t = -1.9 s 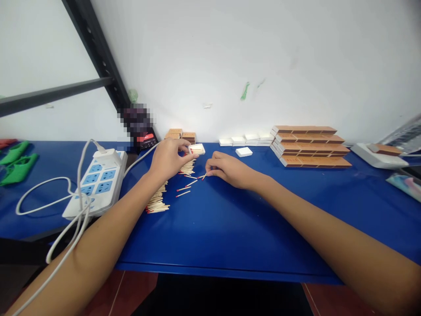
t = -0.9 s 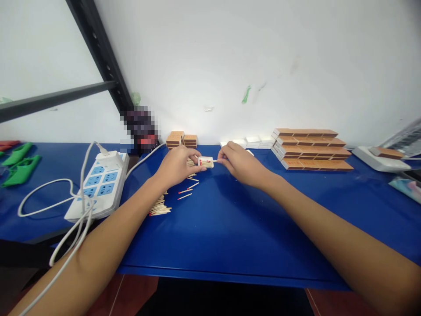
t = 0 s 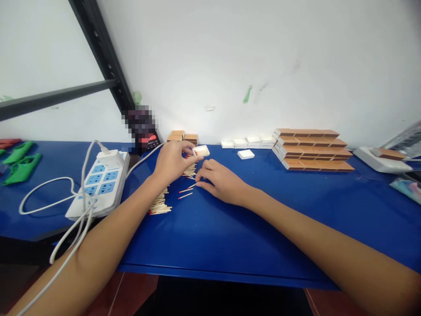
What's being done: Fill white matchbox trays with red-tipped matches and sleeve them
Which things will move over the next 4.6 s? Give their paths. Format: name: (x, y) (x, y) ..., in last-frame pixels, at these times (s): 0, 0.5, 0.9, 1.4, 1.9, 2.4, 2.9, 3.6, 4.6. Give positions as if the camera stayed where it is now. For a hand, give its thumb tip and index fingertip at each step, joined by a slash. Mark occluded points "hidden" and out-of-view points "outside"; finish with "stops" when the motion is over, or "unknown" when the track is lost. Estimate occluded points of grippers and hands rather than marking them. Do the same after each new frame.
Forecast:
white matchbox tray: (201, 151) (201, 151) (200, 153) (208, 160) (206, 157) (204, 153) (203, 154) (209, 163) (200, 144)
red-tipped match: (186, 190) (185, 190) (190, 187) (212, 159) hidden hidden hidden hidden hidden
left hand: (204, 157)/(197, 152) (203, 157)/(196, 152) (201, 158)/(195, 153) (209, 168)/(205, 159) (208, 164)/(203, 157) (206, 159)/(198, 154) (206, 159)/(198, 154) (210, 171)/(206, 159) (203, 151)/(194, 146)
right hand: (198, 183)/(198, 184) (190, 187)/(193, 190) (195, 184)/(199, 186) (217, 157)/(218, 160) (213, 160)/(214, 163) (193, 190)/(195, 193) (197, 178)/(199, 180) (217, 158)/(219, 160) (195, 176)/(196, 177)

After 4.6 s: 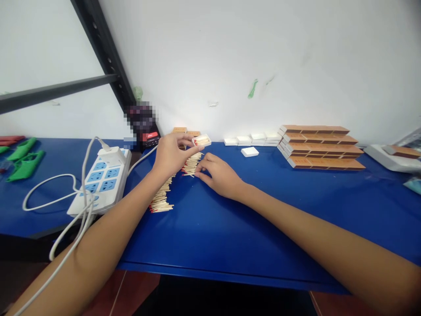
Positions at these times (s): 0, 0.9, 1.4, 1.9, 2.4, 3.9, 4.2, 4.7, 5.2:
white matchbox tray: (202, 140) (209, 157) (214, 159) (210, 153) (203, 141) (203, 141) (202, 142) (206, 151) (206, 150)
left hand: (205, 148)/(196, 142) (208, 165)/(204, 155) (214, 167)/(210, 156) (213, 160)/(207, 152) (206, 148)/(197, 141) (205, 148)/(198, 140) (204, 149)/(197, 143) (206, 159)/(201, 152) (206, 158)/(201, 151)
right hand: (197, 174)/(198, 174) (221, 154)/(221, 155) (219, 157)/(219, 156) (215, 156)/(216, 158) (206, 186)/(204, 187) (190, 178)/(195, 178) (195, 176)/(199, 179) (213, 167)/(217, 171) (206, 183)/(212, 184)

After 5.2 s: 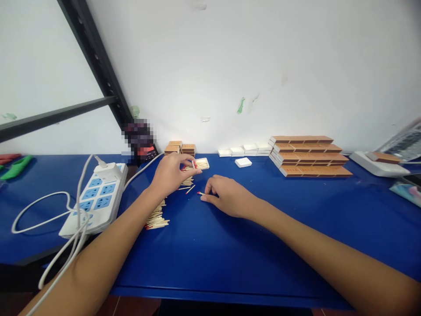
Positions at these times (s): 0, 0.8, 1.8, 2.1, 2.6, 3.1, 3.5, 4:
white matchbox tray: (201, 163) (211, 176) (197, 158) (197, 158) (199, 165) (206, 168) (194, 154) (194, 154)
left hand: (202, 171)/(196, 164) (211, 184)/(208, 173) (199, 164)/(192, 159) (199, 164)/(192, 159) (200, 171)/(195, 164) (208, 176)/(202, 167) (198, 159)/(189, 155) (197, 160)/(189, 154)
right hand: (203, 196)/(209, 197) (212, 171)/(214, 172) (192, 188)/(194, 191) (190, 188)/(190, 189) (209, 171)/(209, 173) (210, 167)/(211, 168) (190, 188)/(187, 186) (188, 189)/(188, 190)

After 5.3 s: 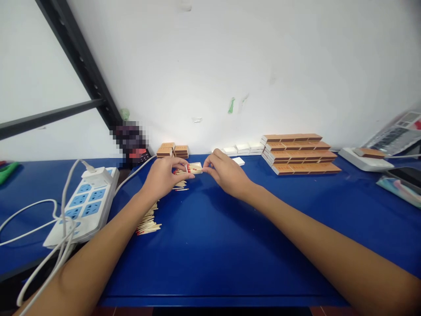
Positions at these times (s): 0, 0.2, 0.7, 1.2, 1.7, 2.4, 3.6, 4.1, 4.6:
white matchbox tray: (195, 168) (200, 171) (198, 169) (186, 156) (185, 158) (198, 172) (186, 160) stops
left hand: (197, 174)/(190, 167) (201, 179)/(195, 171) (201, 176)/(194, 169) (189, 162)/(181, 159) (189, 165)/(180, 160) (200, 180)/(195, 171) (188, 165)/(180, 161) stops
right hand: (204, 169)/(205, 170) (205, 169)/(205, 170) (202, 167)/(203, 169) (185, 190)/(187, 193) (185, 191)/(187, 192) (204, 167)/(204, 169) (188, 190)/(190, 192) (192, 190)/(194, 191) (199, 185)/(200, 188)

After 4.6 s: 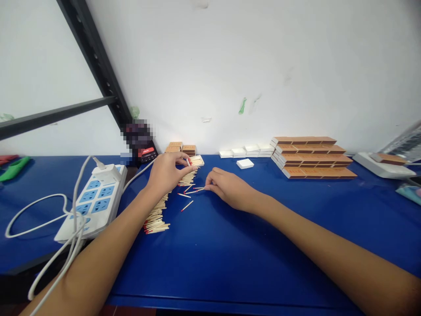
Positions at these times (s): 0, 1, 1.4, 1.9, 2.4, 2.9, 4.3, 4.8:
white matchbox tray: (196, 162) (205, 169) (202, 162) (199, 162) (207, 171) (198, 159) (204, 169) (208, 172)
left hand: (199, 167)/(191, 162) (207, 177)/(203, 169) (203, 169)/(195, 164) (201, 168)/(194, 164) (209, 179)/(203, 171) (201, 166)/(192, 161) (206, 176)/(199, 169) (209, 180)/(204, 171)
right hand: (207, 185)/(208, 188) (209, 173)/(210, 175) (190, 203)/(192, 204) (189, 197)/(192, 198) (213, 168)/(214, 170) (201, 184)/(200, 183) (215, 165)/(215, 168) (215, 166)/(215, 169)

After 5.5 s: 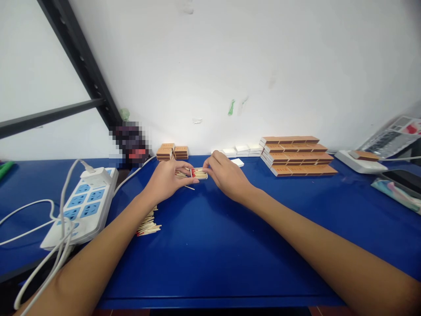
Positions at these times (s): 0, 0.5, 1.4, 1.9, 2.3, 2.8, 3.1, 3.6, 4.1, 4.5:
white matchbox tray: (199, 173) (199, 172) (194, 169) (195, 169) (199, 173) (198, 175) (195, 170) (207, 177) (211, 179) (210, 181)
brown matchbox sleeve: (182, 148) (182, 148) (182, 148) (182, 148) (182, 148) (181, 148) (219, 155) (234, 178) (229, 180) (228, 179)
left hand: (199, 181)/(194, 173) (199, 181)/(195, 172) (195, 175)/(190, 169) (195, 174)/(189, 170) (198, 179)/(194, 173) (198, 180)/(194, 172) (197, 176)/(191, 170) (208, 184)/(202, 179) (210, 187)/(205, 179) (212, 189)/(208, 179)
right hand: (204, 168)/(204, 170) (204, 168)/(204, 170) (209, 176)/(211, 178) (237, 153)/(236, 156) (192, 155)/(193, 150) (185, 151)/(188, 147) (222, 160)/(223, 158) (236, 185)/(234, 176) (232, 188)/(228, 179) (230, 187)/(227, 176)

